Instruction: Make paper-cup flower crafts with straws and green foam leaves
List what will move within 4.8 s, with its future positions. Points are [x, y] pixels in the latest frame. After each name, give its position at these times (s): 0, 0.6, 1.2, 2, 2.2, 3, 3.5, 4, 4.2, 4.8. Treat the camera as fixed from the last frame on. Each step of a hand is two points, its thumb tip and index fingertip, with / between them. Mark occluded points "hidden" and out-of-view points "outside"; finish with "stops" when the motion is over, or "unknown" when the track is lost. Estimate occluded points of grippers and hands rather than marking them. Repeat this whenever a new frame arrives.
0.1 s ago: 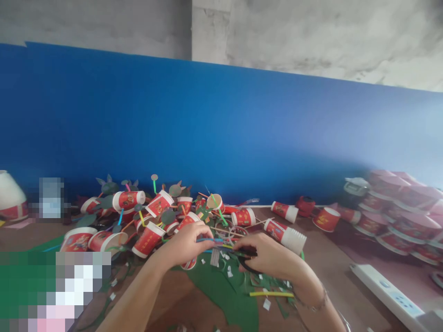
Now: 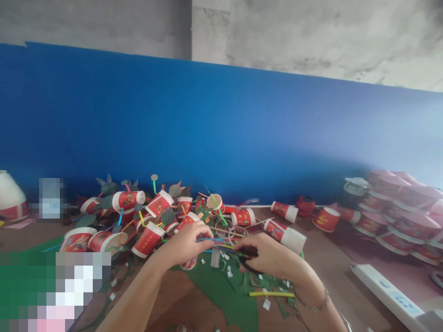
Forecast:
bundle of blue and pink straws: [211, 241] [219, 244] [218, 243] [214, 243] [219, 247] [224, 250] [227, 253] [224, 252] [224, 256] [224, 263]
black-handled scissors: [244, 253] [253, 258] [254, 260] [235, 252] [236, 258] [239, 276] [240, 272] stops
small white tape roll: [215, 258] [224, 262] [224, 265] [220, 263] stops
left hand: [216, 242]/[211, 244] [222, 247]/[218, 248] [223, 246]/[219, 247] [224, 231]/[223, 232] [224, 230]/[223, 233] [226, 233]/[223, 234] [228, 236]/[226, 235] [225, 235]/[226, 233] [228, 243]/[225, 242] [233, 257]/[230, 254]
right hand: [244, 268]/[234, 255] [255, 275]/[246, 261] [257, 271]/[248, 263] [236, 264]/[232, 254] unknown

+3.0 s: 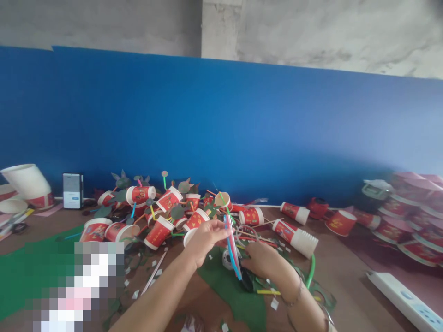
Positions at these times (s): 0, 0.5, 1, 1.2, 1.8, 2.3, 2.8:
bundle of blue and pink straws: [233, 247] [235, 250] [233, 249] [233, 253] [232, 260] [216, 220] [220, 225]
left hand: [235, 230]/[232, 232] [237, 233]/[234, 232] [234, 233]/[234, 230] [237, 240]/[234, 240] [242, 254]/[239, 251] [212, 207]/[207, 213] [211, 214]/[209, 218]
right hand: [246, 258]/[247, 260] [236, 225]/[236, 235] [233, 229]/[232, 226] [237, 224]/[235, 217] [238, 229]/[239, 234] [245, 228]/[246, 235] [212, 258]/[205, 254]

